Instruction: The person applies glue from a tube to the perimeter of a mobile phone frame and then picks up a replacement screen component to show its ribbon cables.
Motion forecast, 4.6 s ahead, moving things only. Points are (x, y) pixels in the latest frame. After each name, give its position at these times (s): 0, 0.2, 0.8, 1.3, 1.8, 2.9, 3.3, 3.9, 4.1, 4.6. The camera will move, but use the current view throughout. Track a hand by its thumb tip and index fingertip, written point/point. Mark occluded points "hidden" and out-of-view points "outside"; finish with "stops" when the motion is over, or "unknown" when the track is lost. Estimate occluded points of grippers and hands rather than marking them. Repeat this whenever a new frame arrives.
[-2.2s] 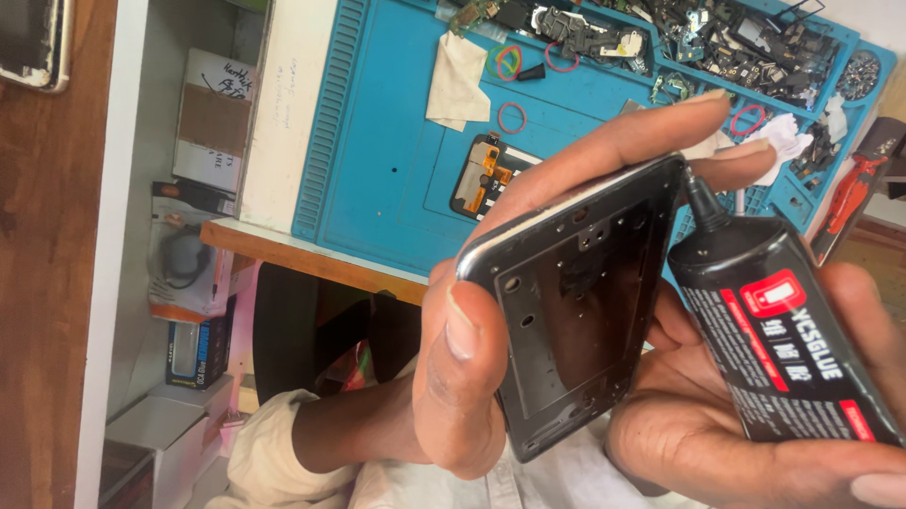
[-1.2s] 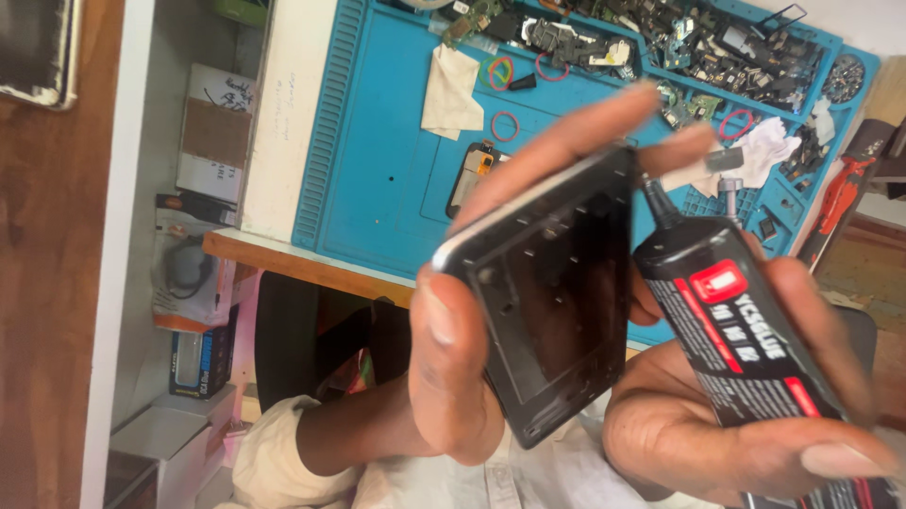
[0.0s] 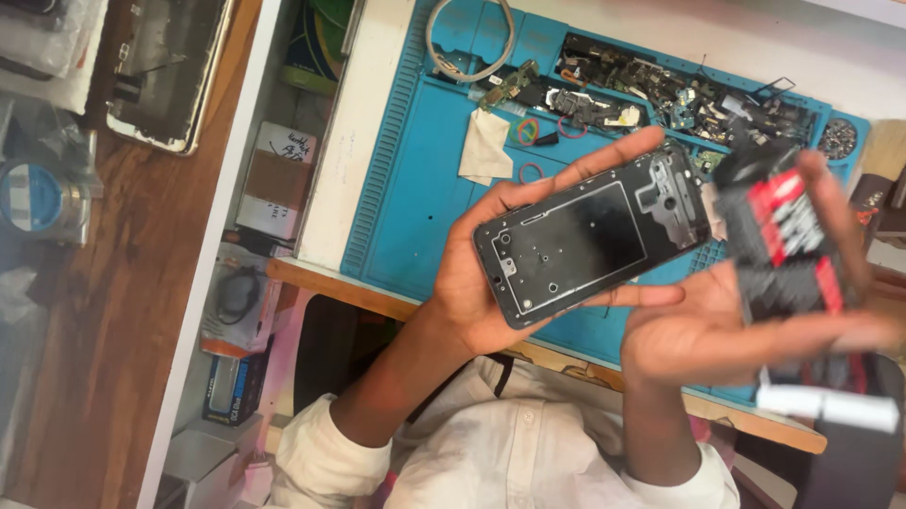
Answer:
black phone frame: (592, 233) (567, 219) stops
black and red glue tube: (793, 269) (659, 316) (595, 319) (593, 319) (602, 316) (610, 311) stops
left hand: (539, 177)/(652, 136) (526, 171)/(608, 134) (519, 165)/(608, 131) (522, 171)/(611, 133) (527, 169)/(615, 134) (524, 169)/(606, 144) stops
right hand: (858, 331)/(825, 202) (722, 340)/(673, 232) (628, 336)/(570, 245) (631, 335)/(571, 247) (639, 333)/(580, 245) (648, 324)/(592, 239) (647, 324)/(593, 239) (649, 320)/(593, 240) (650, 322)/(595, 240) (657, 321)/(601, 240)

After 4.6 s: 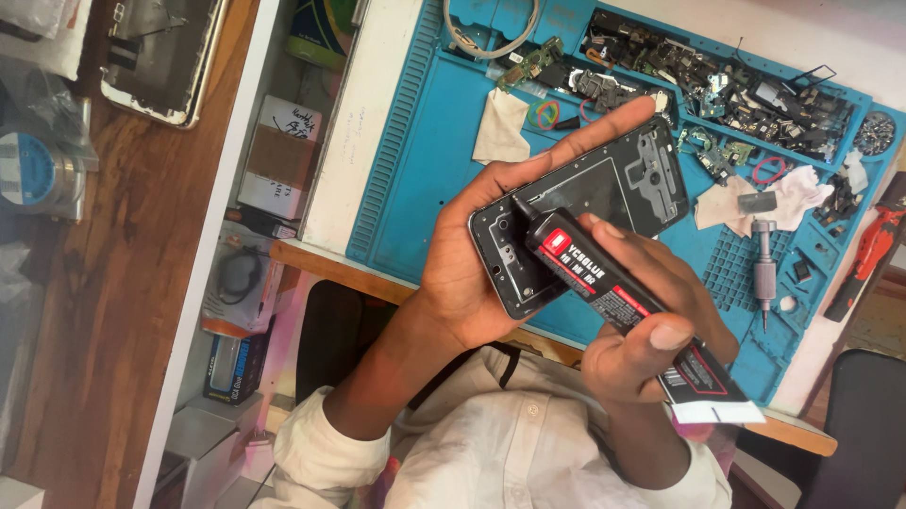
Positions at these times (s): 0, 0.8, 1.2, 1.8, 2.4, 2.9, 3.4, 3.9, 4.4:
black and red glue tube: (628, 308) (632, 310) (625, 311) (636, 305) (642, 303) (645, 304) (651, 295) (650, 296) (664, 284)
right hand: (675, 327)/(615, 235) (678, 324)/(619, 234) (675, 332)/(614, 236) (683, 324)/(622, 230) (691, 320)/(625, 228) (697, 316)/(632, 227) (697, 316)/(634, 224) (701, 313)/(636, 221) (709, 298)/(644, 215)

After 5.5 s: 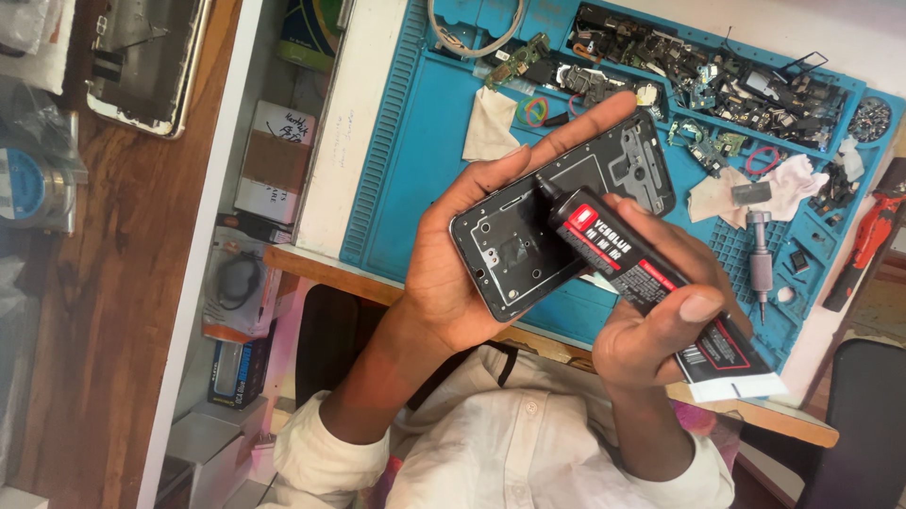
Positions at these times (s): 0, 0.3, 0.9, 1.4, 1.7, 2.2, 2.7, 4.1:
black and red glue tube: (655, 283) (662, 279) (670, 276) (663, 276) (669, 272) (676, 269) (680, 267) (691, 263)
right hand: (704, 292)/(633, 216) (710, 288)/(640, 215) (723, 287)/(646, 214) (716, 287)/(645, 212) (726, 286)/(649, 217) (729, 289)/(659, 221) (733, 285)/(665, 213) (752, 278)/(674, 206)

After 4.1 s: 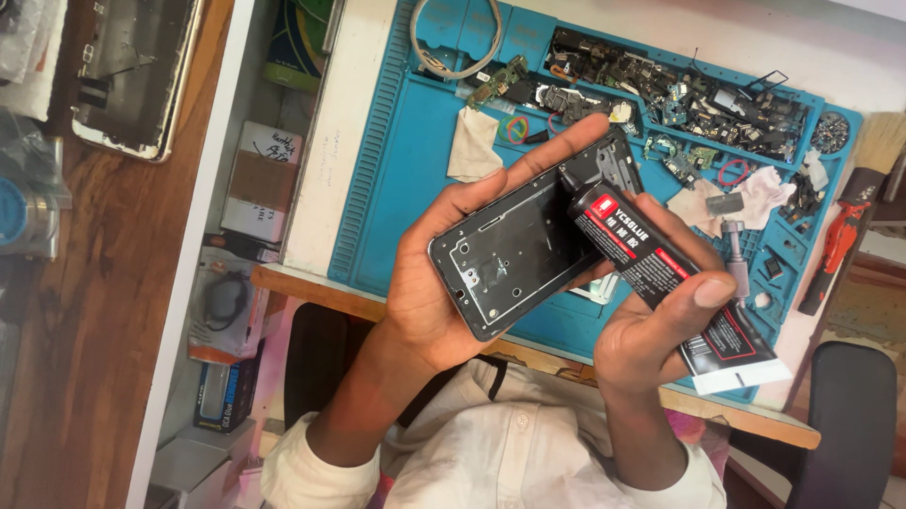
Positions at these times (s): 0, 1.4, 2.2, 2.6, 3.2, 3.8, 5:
black phone frame: (537, 230) (536, 233) (535, 235) (536, 235) (535, 235) (536, 235) (525, 258)
black and red glue tube: (665, 274) (675, 273) (686, 269) (680, 272) (690, 269) (684, 272) (735, 302)
left hand: (489, 170)/(581, 137) (492, 174)/(584, 133) (493, 176)/(585, 135) (492, 174)/(584, 134) (491, 176)/(583, 136) (493, 177)/(585, 136) (485, 180)/(597, 157)
right hand: (722, 288)/(648, 218) (724, 286)/(662, 221) (734, 281)/(675, 223) (729, 285)/(670, 221) (738, 283)/(680, 225) (733, 286)/(677, 223) (792, 333)/(748, 254)

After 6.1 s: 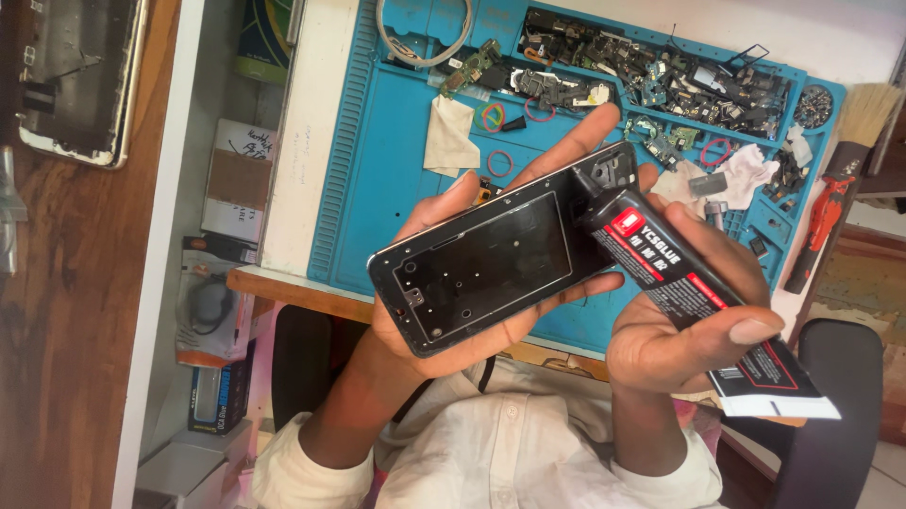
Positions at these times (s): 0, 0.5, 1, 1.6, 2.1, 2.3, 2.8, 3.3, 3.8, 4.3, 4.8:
black and red glue tube: (698, 296) (697, 292) (706, 289) (716, 285) (709, 286) (719, 282) (719, 284) (734, 282) (719, 284) (724, 285) (728, 283)
right hand: (753, 324)/(717, 228) (741, 323)/(723, 230) (764, 316)/(716, 221) (778, 315)/(725, 228) (771, 315)/(716, 230) (779, 312)/(733, 231) (777, 313)/(734, 234) (786, 308)/(736, 235) (783, 313)/(732, 235) (781, 312)/(743, 233) (782, 311)/(750, 233)

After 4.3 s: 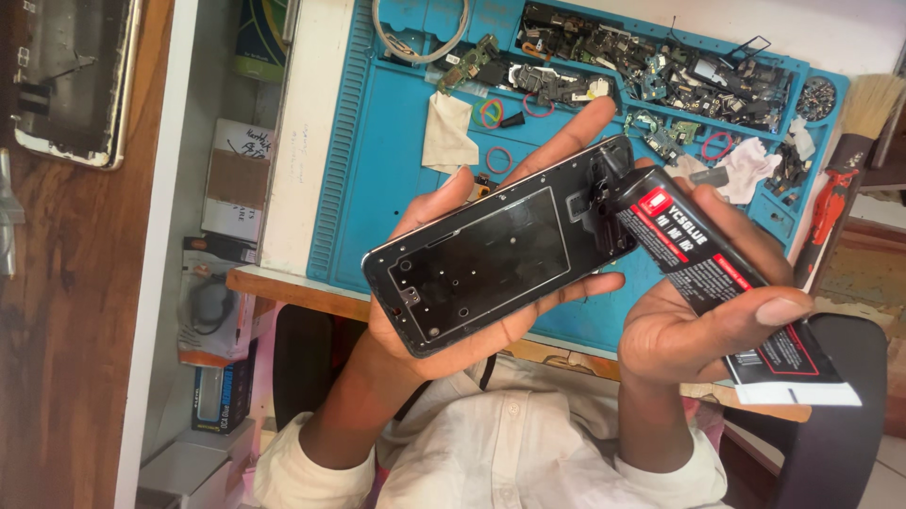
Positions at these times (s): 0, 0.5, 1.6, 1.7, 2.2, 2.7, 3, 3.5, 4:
left hand: (454, 155)/(583, 125) (453, 156)/(586, 122) (455, 157)/(585, 121) (455, 162)/(584, 117) (453, 162)/(582, 110) (457, 171)/(578, 121) (450, 175)/(563, 129) (452, 170)/(572, 119) (451, 182)/(569, 114)
right hand: (782, 305)/(743, 226) (783, 303)/(749, 225) (792, 300)/(751, 227) (794, 300)/(748, 229) (796, 293)/(739, 225) (796, 292)/(736, 222) (781, 297)/(727, 219) (777, 298)/(730, 214) (776, 296)/(722, 219)

